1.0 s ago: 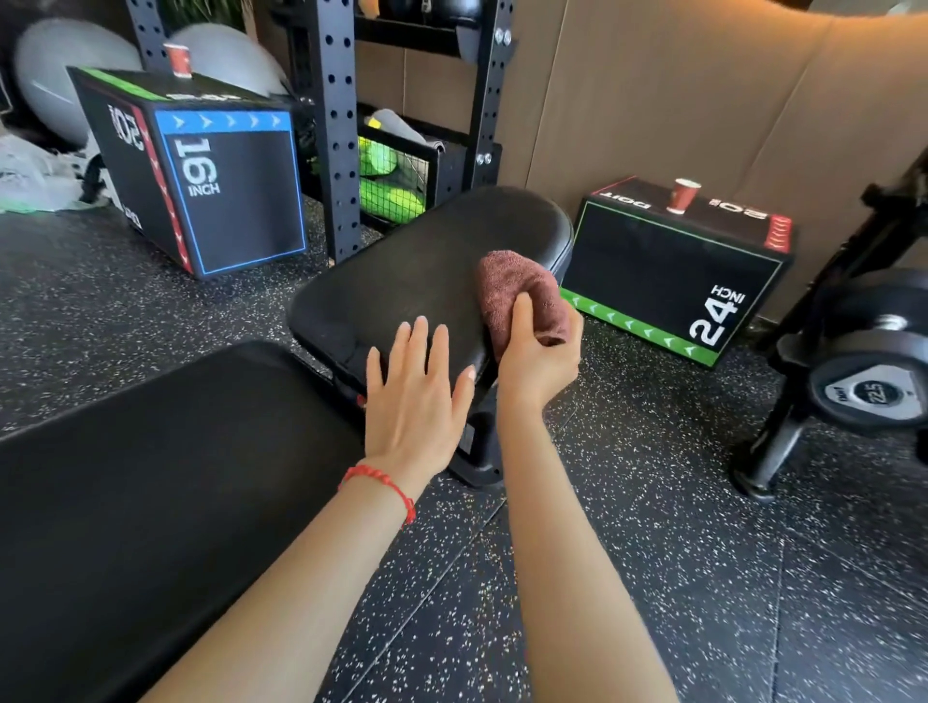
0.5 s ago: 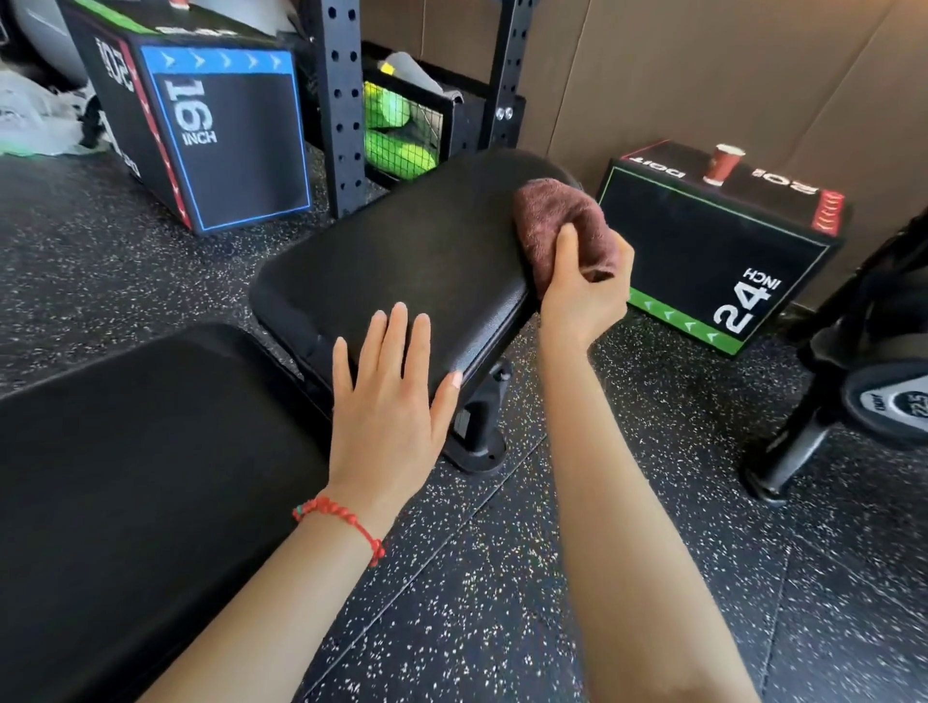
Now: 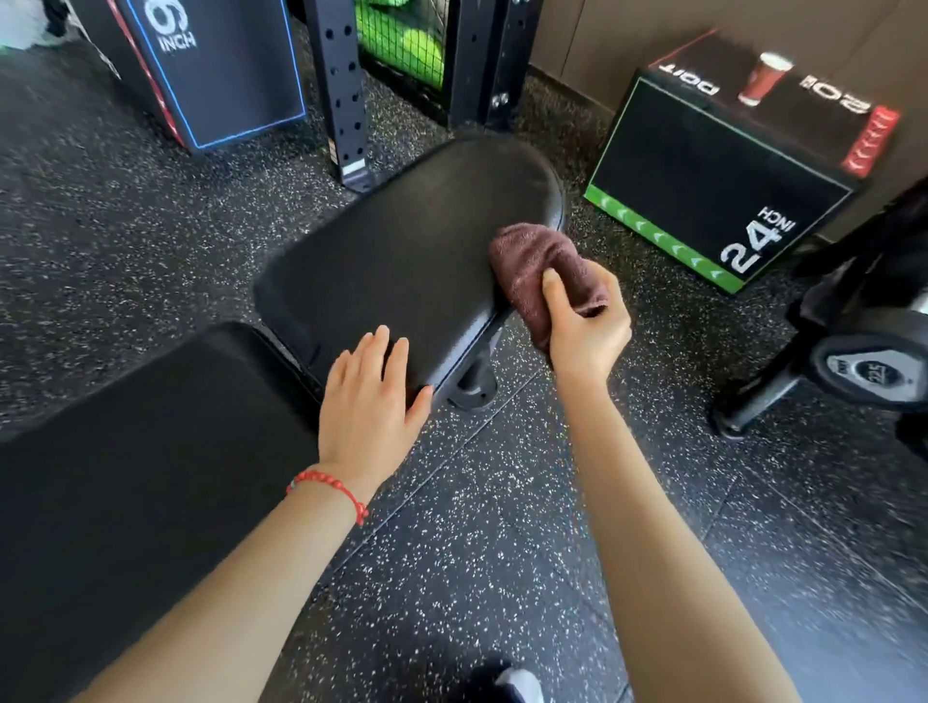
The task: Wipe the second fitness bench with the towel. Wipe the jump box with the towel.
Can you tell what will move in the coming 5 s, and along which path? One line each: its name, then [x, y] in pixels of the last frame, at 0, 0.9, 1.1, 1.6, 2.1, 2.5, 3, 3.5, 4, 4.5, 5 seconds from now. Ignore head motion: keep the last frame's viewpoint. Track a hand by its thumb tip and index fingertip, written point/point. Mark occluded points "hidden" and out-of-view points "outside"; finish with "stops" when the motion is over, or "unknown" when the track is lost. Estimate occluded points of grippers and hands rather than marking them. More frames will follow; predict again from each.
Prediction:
reddish-brown towel: [539, 270] outside outside outside outside outside outside outside [910, 54] [861, 101] [827, 131]
left hand: [418, 392]/[392, 354] [765, 200]/[731, 136] [850, 126]/[823, 63] outside outside outside outside outside [882, 18]/[858, 28] [826, 95]/[820, 87] [801, 120]/[797, 112]
right hand: [552, 271]/[571, 265] outside outside outside outside outside outside outside [905, 54]/[921, 54] [856, 101]/[869, 101] [819, 129]/[830, 129]

